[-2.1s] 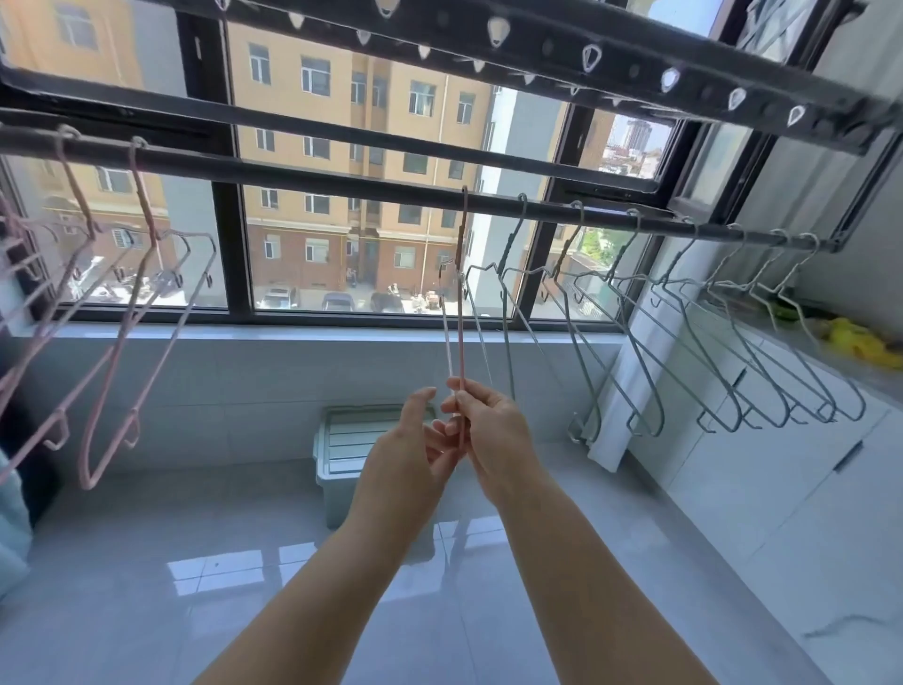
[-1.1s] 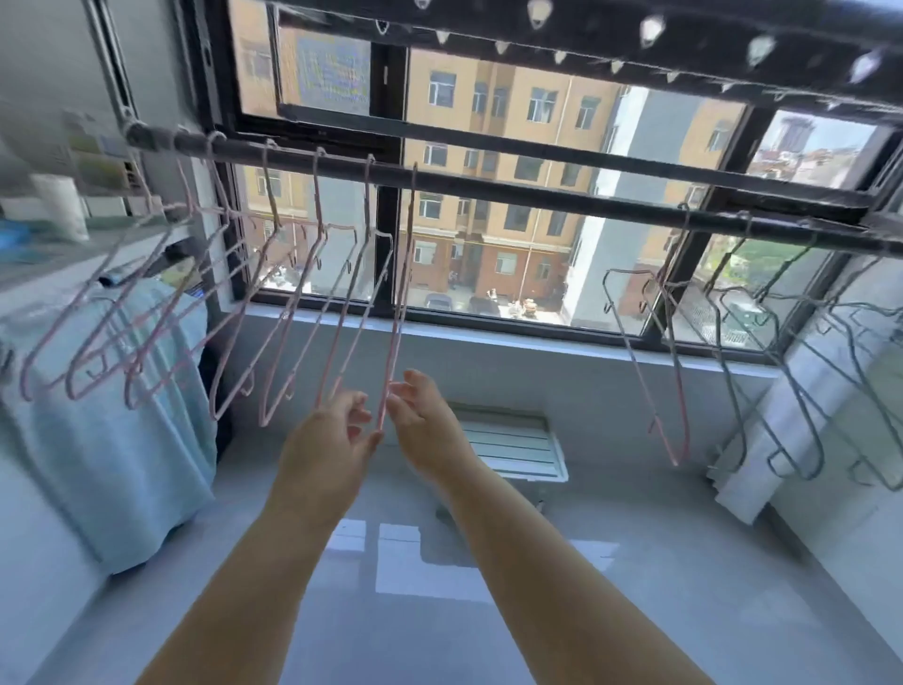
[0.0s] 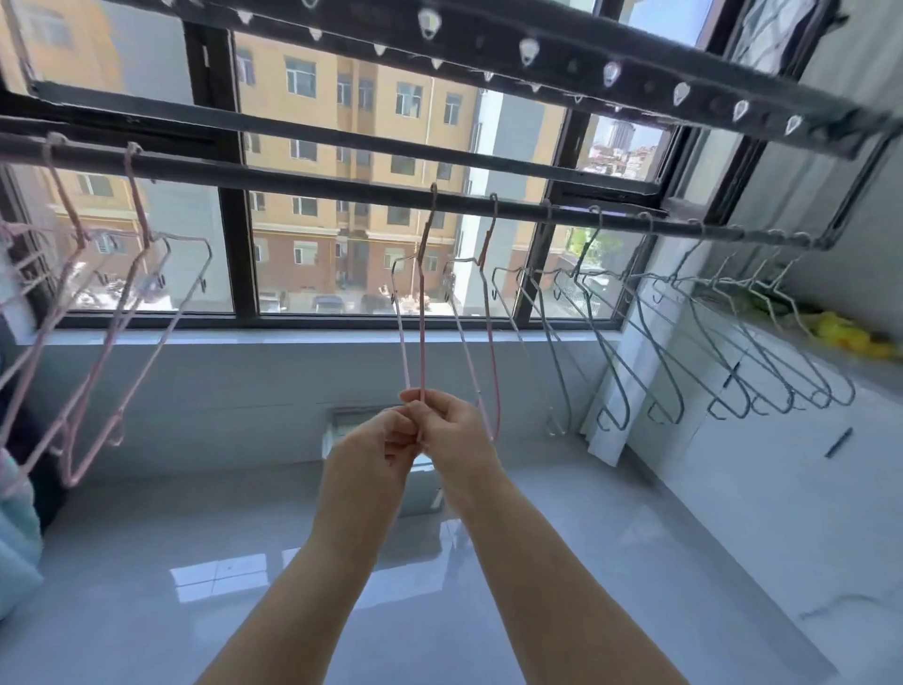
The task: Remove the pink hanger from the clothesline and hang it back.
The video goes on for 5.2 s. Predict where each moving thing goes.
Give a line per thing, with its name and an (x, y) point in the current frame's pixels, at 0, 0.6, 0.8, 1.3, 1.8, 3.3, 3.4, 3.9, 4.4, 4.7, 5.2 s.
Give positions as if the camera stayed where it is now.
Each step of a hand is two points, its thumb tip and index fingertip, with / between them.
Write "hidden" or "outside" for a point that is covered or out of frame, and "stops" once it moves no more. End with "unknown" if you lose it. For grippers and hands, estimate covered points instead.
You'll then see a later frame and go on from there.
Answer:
pink hanger: (416, 318) (396, 318) stops
pink hanger: (134, 325) (134, 325) (134, 325) (139, 310) (220, 285) (318, 316) stops
pink hanger: (54, 311) (54, 311) (54, 311) (54, 311) (54, 311) (27, 287) (12, 291) (155, 266) (263, 308) (259, 306) (242, 315)
left hand: (421, 439)/(433, 437) (215, 435)/(173, 387) (99, 461)/(31, 406) (125, 456)/(134, 435) (232, 441)/(245, 433) outside/(5, 454) (4, 461)/(2, 460) (176, 458)/(167, 432) (193, 470)/(183, 456) (168, 480)/(161, 466) outside
right hand: (406, 403)/(395, 400) (412, 418)/(451, 363) (289, 450)/(303, 386) (109, 420)/(123, 398) (230, 398)/(207, 384) outside/(3, 412) outside (188, 377)/(158, 366) (275, 380)/(255, 372) (275, 386)/(257, 372) (69, 428)/(103, 375)

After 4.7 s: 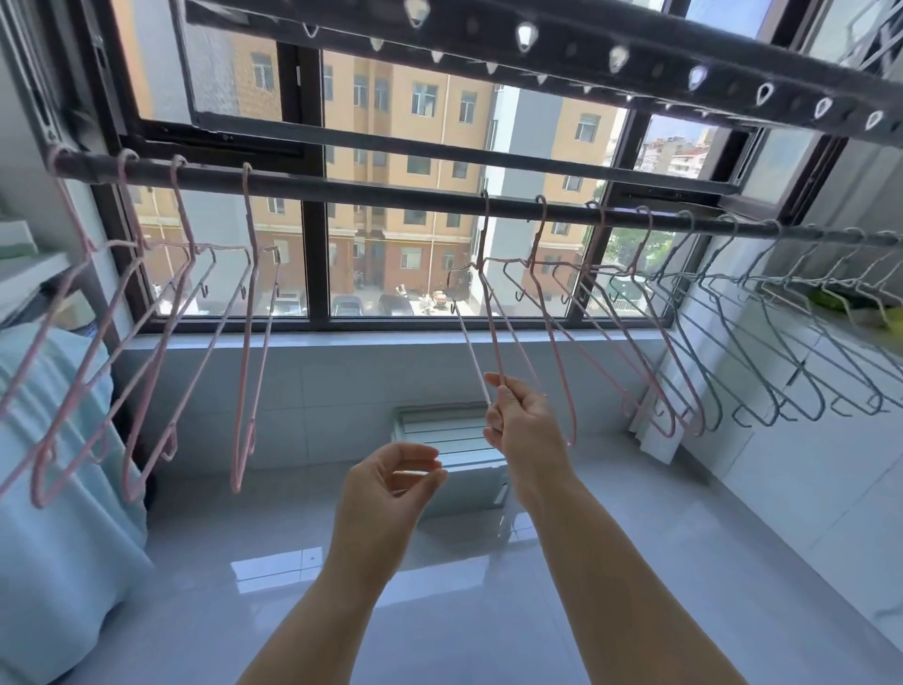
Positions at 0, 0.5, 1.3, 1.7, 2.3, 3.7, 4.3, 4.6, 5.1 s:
pink hanger: (253, 332) (253, 332) (327, 291) (410, 309) (422, 328) stops
pink hanger: (176, 332) (176, 332) (176, 332) (176, 332) (176, 332) (324, 305) (353, 328) (325, 327) (288, 330)
pink hanger: (102, 332) (102, 332) (102, 332) (102, 332) (102, 332) (102, 332) (102, 332) (102, 332) (108, 312)
left hand: (447, 470)/(443, 458) (262, 431)/(220, 384) (343, 447)/(351, 428) (432, 453)/(451, 438) (432, 475)/(436, 436) (319, 452)/(326, 432) (334, 473)/(340, 457) (184, 425)/(182, 394) (85, 441)/(69, 385)
right hand: (499, 388)/(478, 376) (381, 425)/(385, 380) (332, 416)/(313, 405) (427, 412)/(409, 399) (441, 417)/(436, 404) (319, 403)/(302, 376) (359, 416)/(347, 392) (333, 413)/(326, 387) (290, 395)/(310, 343)

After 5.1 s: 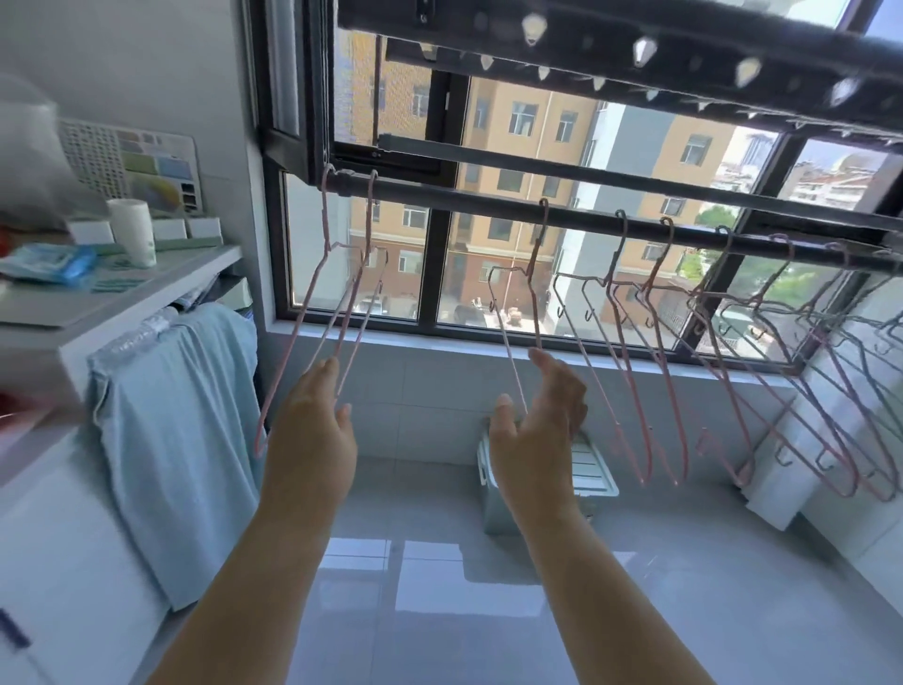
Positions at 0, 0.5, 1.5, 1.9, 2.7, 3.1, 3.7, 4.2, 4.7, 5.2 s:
pink hanger: (358, 304) (376, 300) (444, 318) (440, 325) (440, 325) (440, 325) (440, 325) (443, 311) (432, 310) (431, 318)
pink hanger: (310, 311) (310, 311) (310, 311) (307, 316) (354, 284) (362, 305) (357, 313) stops
left hand: (343, 407)/(331, 360) (386, 439)/(402, 438) (443, 453)/(453, 436) (281, 384)/(280, 366) (328, 416)/(346, 388) (349, 428)/(357, 398) (345, 415)/(305, 366) (435, 374)/(441, 367) (423, 381)/(423, 355) (508, 369)/(499, 331)
right hand: (508, 393)/(525, 349) (380, 403)/(371, 379) (441, 408)/(432, 383) (327, 403)/(339, 363) (331, 380)/(330, 351) (348, 391)/(345, 364) (424, 391)/(455, 347) (427, 420)/(413, 378) (418, 415)/(409, 381) (527, 417)/(555, 386)

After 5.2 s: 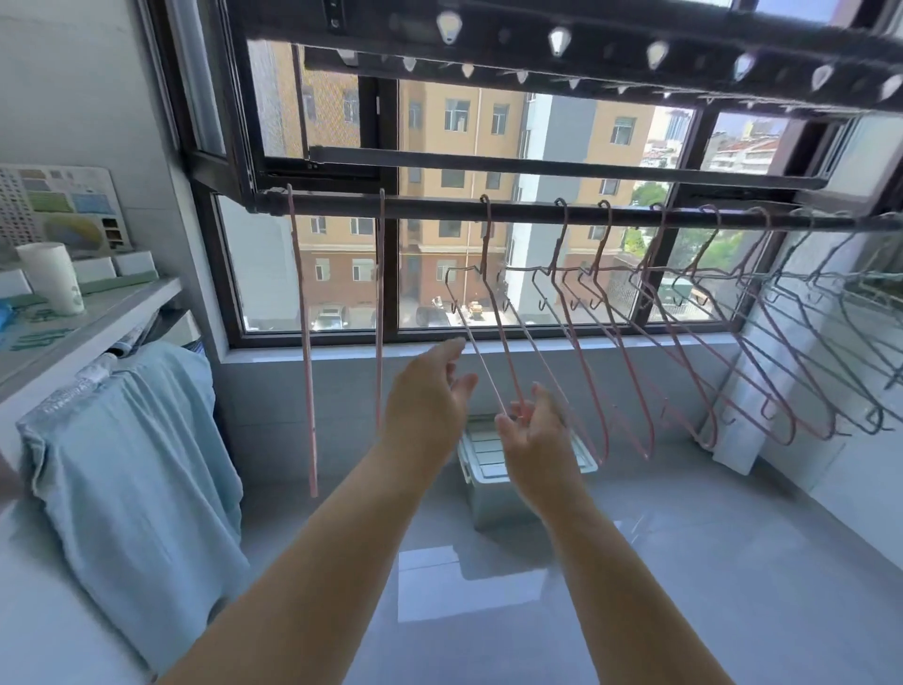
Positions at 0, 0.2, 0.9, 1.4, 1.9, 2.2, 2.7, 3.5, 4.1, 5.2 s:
pink hanger: (560, 329) (560, 329) (560, 329) (560, 329) (560, 329) (560, 329) (560, 329) (536, 315) (523, 319) (561, 329)
pink hanger: (483, 325) (479, 322) (464, 315) (484, 325) (464, 322) (447, 323) (472, 321) (469, 330) stops
left hand: (473, 370)/(460, 334) (501, 377)/(504, 374) (492, 385)/(482, 356) (520, 350)/(478, 307) (491, 378)/(481, 355) (476, 374)/(469, 354) (498, 373)/(489, 351) (570, 375)/(553, 357) (563, 381)/(543, 358) (632, 374)/(615, 346)
right hand: (499, 415)/(522, 379) (496, 416)/(481, 398) (483, 415)/(473, 383) (570, 384)/(573, 346) (469, 433)/(481, 373) (457, 437)/(473, 371) (480, 434)/(496, 369) (564, 410)/(539, 396) (559, 412)/(540, 386) (631, 418)/(619, 377)

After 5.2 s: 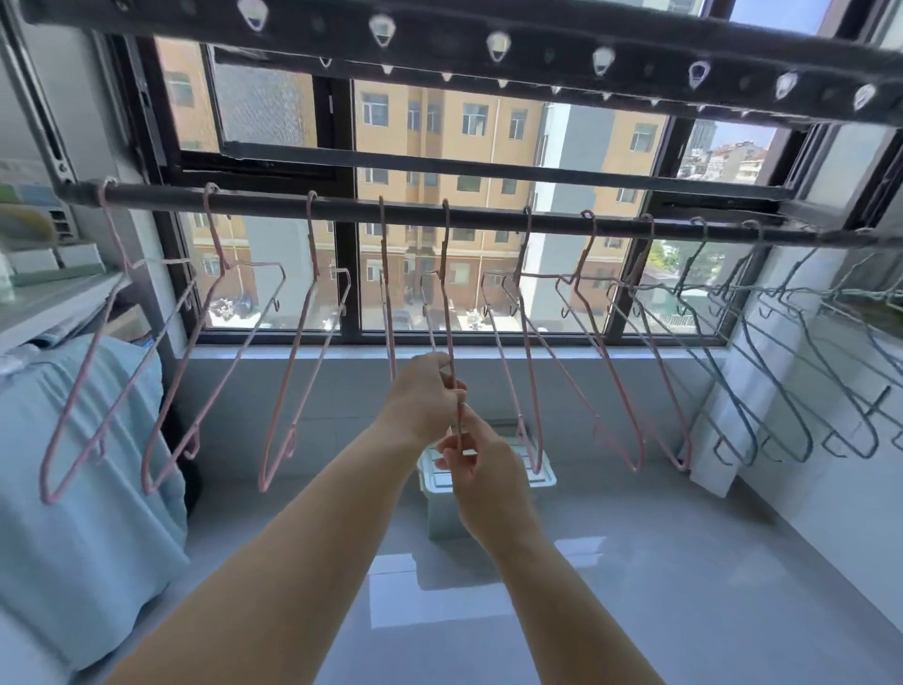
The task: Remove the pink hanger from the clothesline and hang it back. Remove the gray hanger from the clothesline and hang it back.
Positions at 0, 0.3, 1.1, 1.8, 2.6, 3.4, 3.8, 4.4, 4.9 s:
pink hanger: (649, 346) (649, 346) (649, 346) (649, 346) (649, 346) (649, 346) (659, 327) (687, 342) (661, 337)
pink hanger: (593, 342) (593, 342) (593, 342) (593, 342) (572, 334) (591, 337) (595, 338) stops
left hand: (462, 391)/(457, 359) (471, 393)/(457, 364) (519, 405)/(515, 384) (514, 400)/(513, 376) (612, 393)/(612, 385) (617, 396)/(623, 388) (631, 395)/(630, 383) (637, 387)/(603, 353) (669, 385)/(635, 344)
right hand: (448, 439)/(445, 394) (497, 438)/(508, 394) (520, 447)/(506, 411) (513, 438)/(502, 400) (613, 425)/(598, 408) (663, 396)/(679, 364) (682, 384)/(662, 369) (729, 388)/(741, 345) (708, 397)/(687, 386)

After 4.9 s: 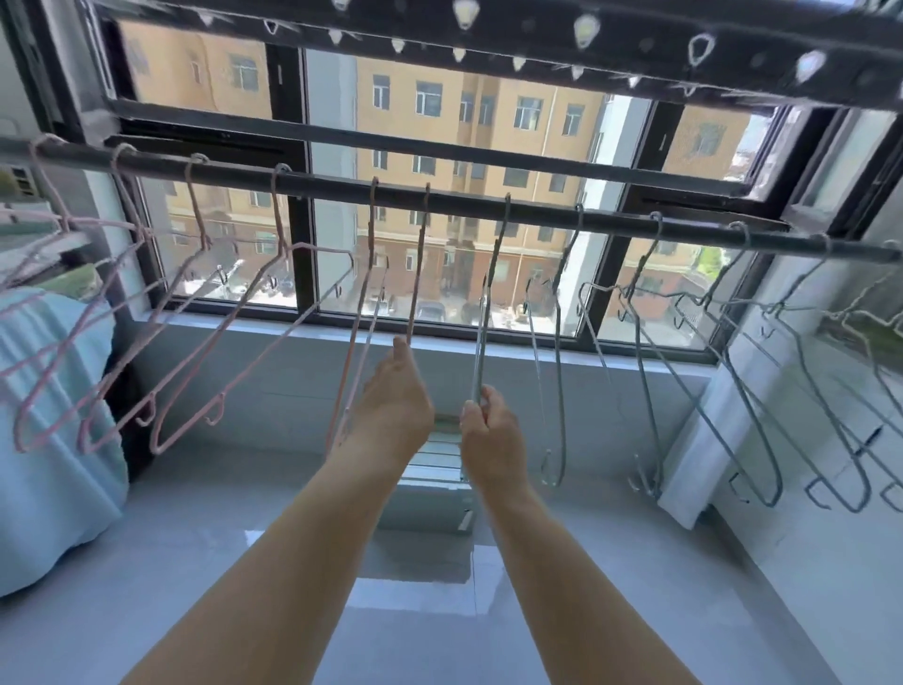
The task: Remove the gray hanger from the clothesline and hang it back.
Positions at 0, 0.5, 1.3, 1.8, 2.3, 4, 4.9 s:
pink hanger: (416, 325) (442, 326) (453, 325) (440, 320) (461, 342) stops
gray hanger: (484, 332) (504, 329) (514, 330) (507, 345) stops
gray hanger: (552, 346) (552, 346) (552, 346) (552, 346) (567, 337) (557, 336) (557, 336)
gray hanger: (631, 353) (631, 353) (631, 353) (631, 353) (631, 353) (645, 337) (682, 355)
left hand: (415, 382)/(398, 332) (469, 370)/(446, 357) (470, 358)/(466, 348) (461, 367)/(450, 339) (487, 372)/(446, 324) (661, 405)/(633, 372) (721, 409)/(691, 365)
right hand: (467, 400)/(470, 387) (515, 391)/(519, 368) (517, 396)/(530, 375) (557, 412)/(585, 379) (593, 408)/(592, 384) (643, 437)/(659, 437) (776, 434)/(759, 409)

